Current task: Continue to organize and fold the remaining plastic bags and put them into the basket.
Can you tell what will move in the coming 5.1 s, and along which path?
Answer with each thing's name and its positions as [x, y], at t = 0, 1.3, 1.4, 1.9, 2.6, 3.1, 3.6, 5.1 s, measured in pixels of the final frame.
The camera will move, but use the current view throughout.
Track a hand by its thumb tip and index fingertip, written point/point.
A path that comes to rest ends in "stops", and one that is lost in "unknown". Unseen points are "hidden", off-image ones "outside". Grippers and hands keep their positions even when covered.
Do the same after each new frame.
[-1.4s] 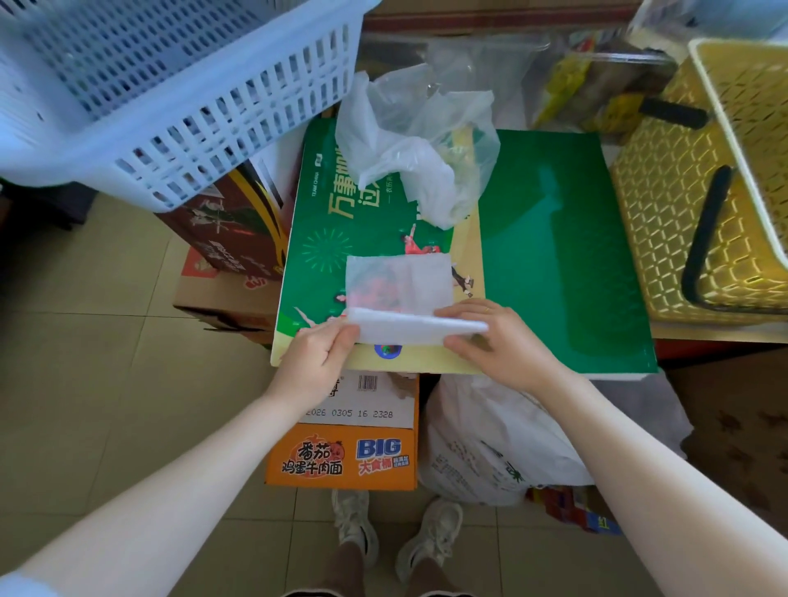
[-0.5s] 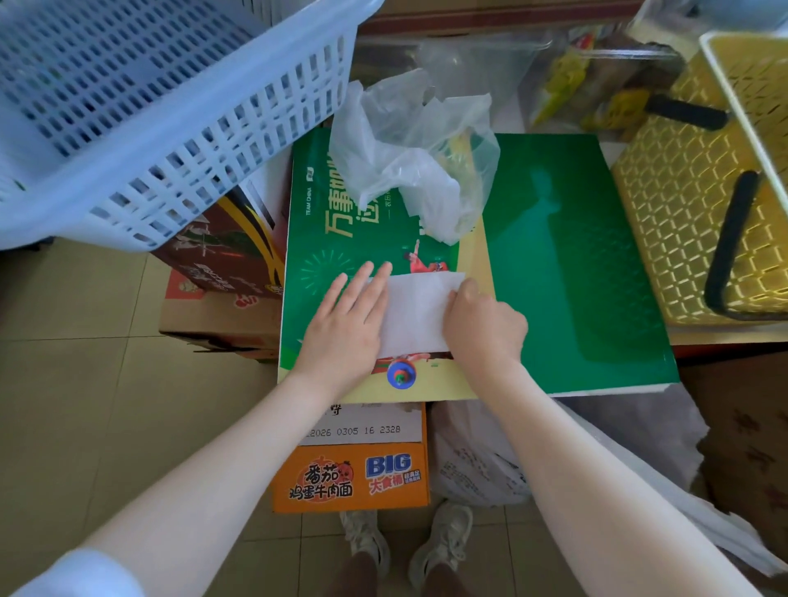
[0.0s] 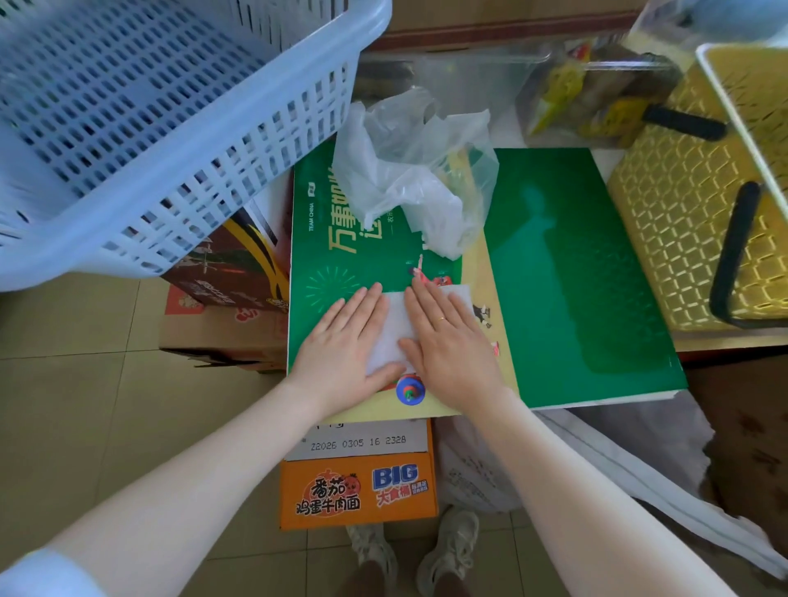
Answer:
white translucent plastic bag: [400, 327] [596, 272] outside outside outside outside outside hidden
white translucent plastic bag: [416, 170] [416, 170] [416, 170] [416, 170] [416, 170] [417, 179] [486, 313] [668, 560]
left hand: [405, 360]/[379, 300] [485, 310]/[471, 272] [550, 298]/[535, 267] [678, 285]/[666, 260] [481, 251]/[480, 191] [451, 246]/[447, 248] [556, 318]/[502, 239] [595, 562]/[578, 575]
right hand: [404, 337]/[412, 302] [601, 278]/[609, 289] [762, 234]/[754, 241] [754, 238]/[754, 245] [658, 145]/[638, 186] [561, 253]/[549, 236] [543, 274]/[522, 280] outside

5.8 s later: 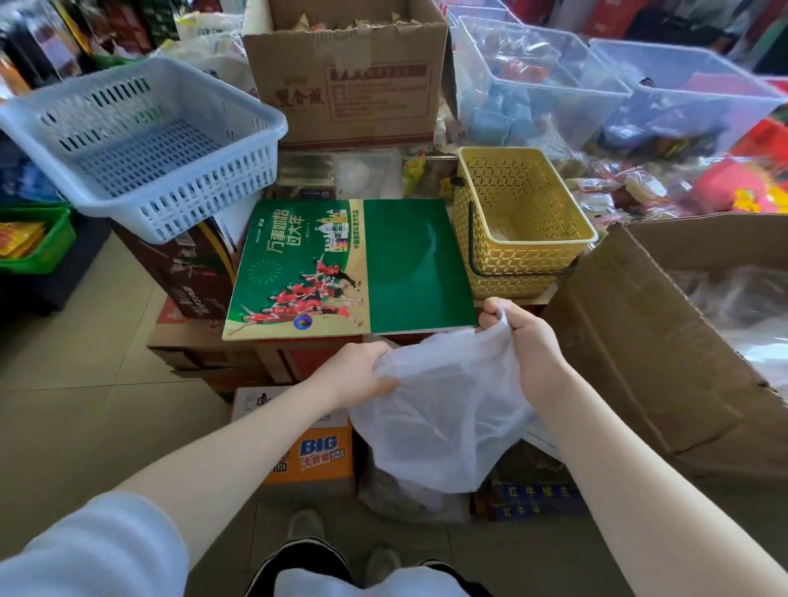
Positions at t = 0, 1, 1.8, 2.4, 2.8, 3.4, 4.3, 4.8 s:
white translucent plastic bag: [443, 406] [396, 427] [417, 395] [415, 403] [410, 414] [418, 398] [382, 389] [391, 402]
left hand: [402, 379]/[396, 360] [388, 385]/[378, 363] [403, 348]/[393, 333] [405, 307]/[400, 321] [318, 331]/[320, 337] [381, 307]/[381, 327] [385, 306]/[387, 305] [329, 297]/[342, 309]
right hand: [488, 308]/[489, 312] [431, 312]/[426, 317] [450, 279]/[442, 289] [419, 303]/[425, 314] [445, 350]/[462, 351] [436, 368]/[434, 342] [394, 338]/[406, 328] [442, 371]/[464, 386]

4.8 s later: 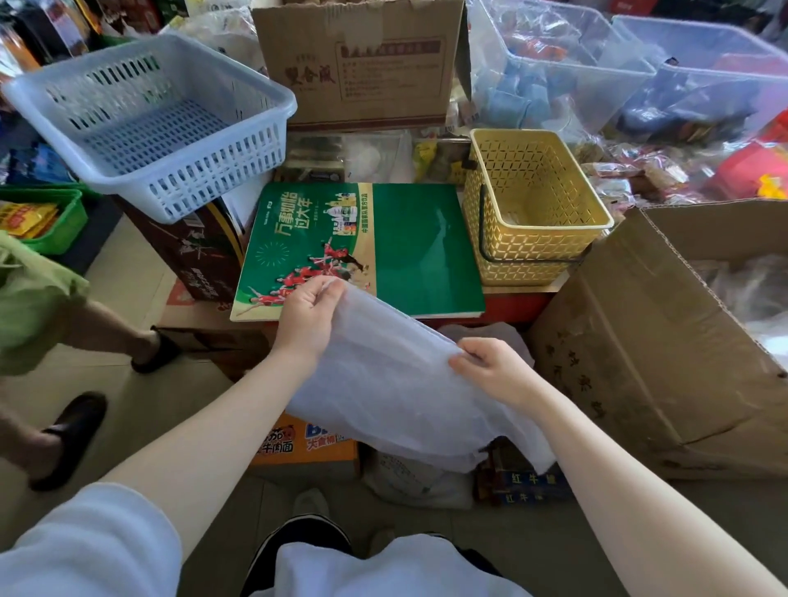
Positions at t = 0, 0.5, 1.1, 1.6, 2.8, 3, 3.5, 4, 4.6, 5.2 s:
white translucent plastic bag: [396, 384] [408, 391] [340, 376] [327, 344] [299, 295] [296, 294] [311, 288] [333, 291] [354, 305] [316, 317]
left hand: [336, 278]/[349, 290] [396, 366]/[386, 351] [328, 324]/[314, 320] [343, 321]/[323, 317] [308, 251]/[305, 273] [306, 257]/[311, 272] [340, 253]/[328, 234] [347, 264]/[349, 263] [358, 283]/[339, 294] [328, 250]/[334, 268]
right hand: [448, 355]/[470, 370] [415, 363]/[436, 365] [421, 353]/[434, 354] [362, 317]/[364, 299] [385, 222]/[376, 233] [383, 223]/[379, 229] [384, 196]/[373, 194] [389, 191]/[365, 191] [433, 219]/[442, 217] [381, 266]/[369, 265]

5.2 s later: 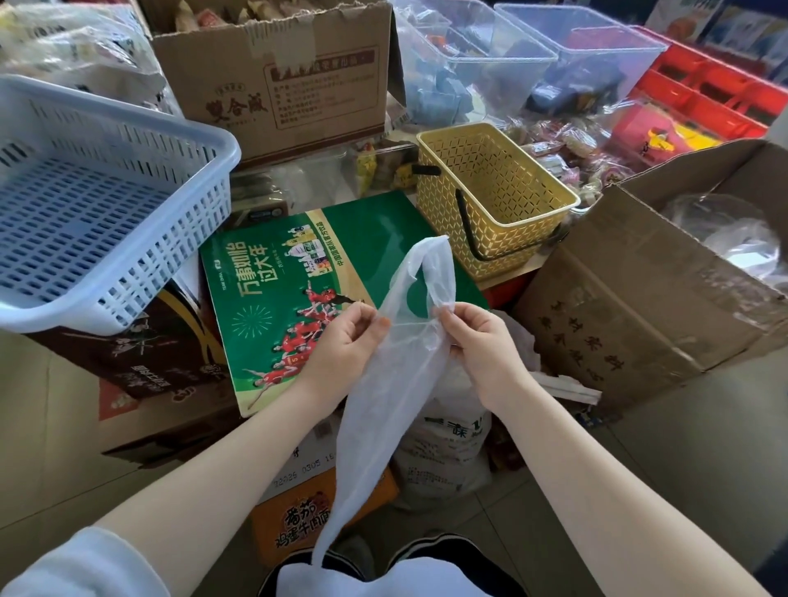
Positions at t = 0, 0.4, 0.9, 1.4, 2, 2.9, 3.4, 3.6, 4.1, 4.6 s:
white translucent plastic bag: [394, 388] [398, 392] [382, 370] [398, 341] [367, 377] [342, 272] [335, 275] [342, 274] [340, 278] [337, 289]
left hand: [392, 314]/[391, 327] [406, 306]/[408, 322] [391, 326]/[378, 328] [414, 350]/[384, 313] [361, 314]/[354, 338] [338, 337]/[323, 316] [302, 351]/[304, 334] [285, 346]/[292, 332] [298, 334]/[301, 339] [327, 360]/[311, 338]
right hand: [437, 309]/[425, 312] [458, 314]/[444, 307] [453, 252]/[446, 250] [433, 258]/[428, 258] [460, 234]/[453, 248] [402, 264]/[414, 258] [385, 328]/[375, 317] [392, 312]/[387, 309] [341, 327]/[336, 327] [412, 333]/[400, 325]

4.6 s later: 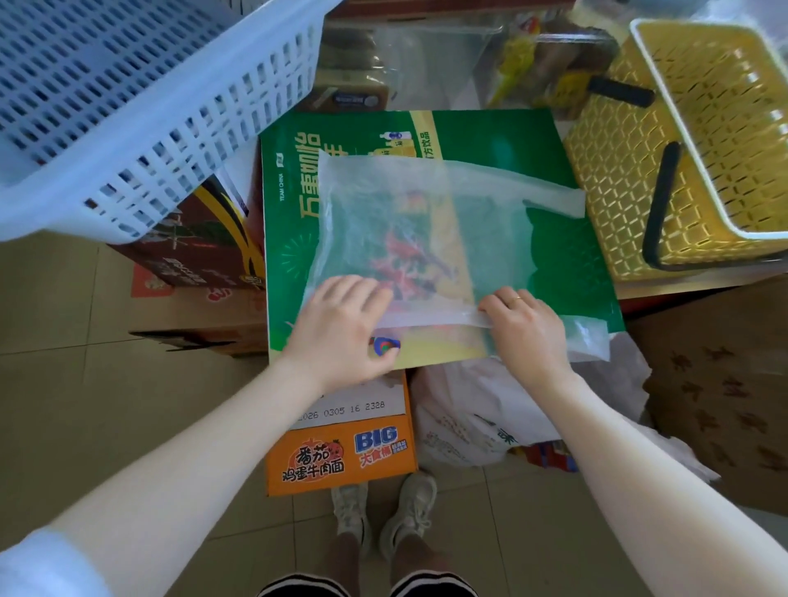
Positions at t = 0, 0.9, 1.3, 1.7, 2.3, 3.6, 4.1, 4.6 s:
white translucent plastic bag: [428, 246] [437, 260] [436, 266] [429, 263] [424, 259] [423, 302] [428, 303] [429, 300]
left hand: [392, 346]/[377, 304] [388, 325]/[419, 277] [427, 363]/[401, 280] [398, 351]/[346, 277] [381, 364]/[354, 292] [321, 273]/[305, 266] [398, 288]/[370, 257] [397, 291]/[369, 257]
right hand: [507, 333]/[497, 319] [605, 357]/[592, 309] [431, 363]/[422, 309] [487, 368]/[513, 304] [493, 331]/[491, 331] [429, 252]/[447, 264] [448, 261]/[452, 264] [470, 255]/[478, 268]

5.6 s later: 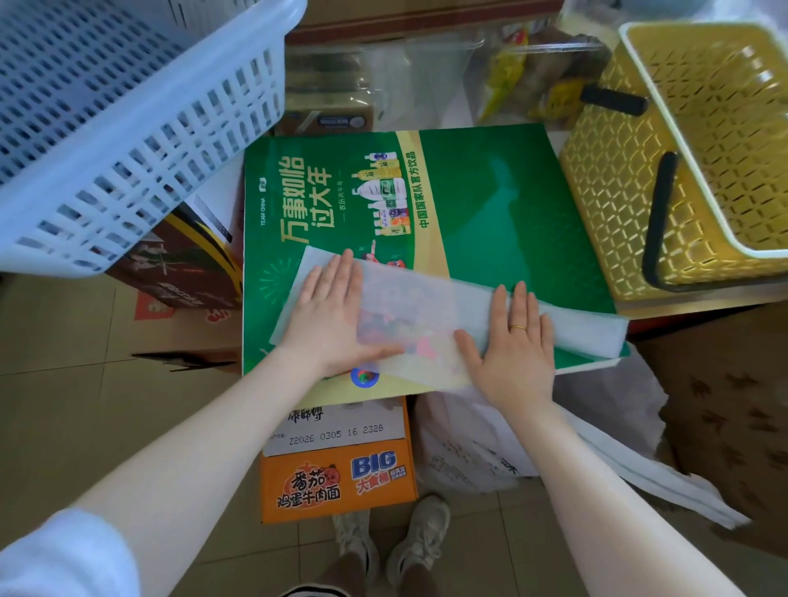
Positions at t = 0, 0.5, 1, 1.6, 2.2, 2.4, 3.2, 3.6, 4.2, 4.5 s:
white translucent plastic bag: [419, 322] [418, 323] [423, 325] [476, 353] [427, 333] [427, 329] [423, 338] [420, 327] [424, 335] [421, 322]
left hand: [405, 346]/[360, 253] [462, 343]/[446, 282] [463, 351]/[445, 290] [486, 396]/[505, 373] [399, 363]/[385, 351] [395, 355]/[389, 304] [448, 315]/[443, 265] [437, 424]/[438, 358] [397, 372]/[412, 355] [379, 324]/[372, 335]
right hand: [461, 330]/[503, 289] [521, 339]/[555, 298] [561, 383]/[568, 338] [631, 413]/[635, 402] [473, 305]/[478, 336] [480, 314]/[480, 329] [464, 364]/[473, 325] [470, 365]/[476, 324] [476, 371]/[467, 348] [468, 316]/[483, 343]

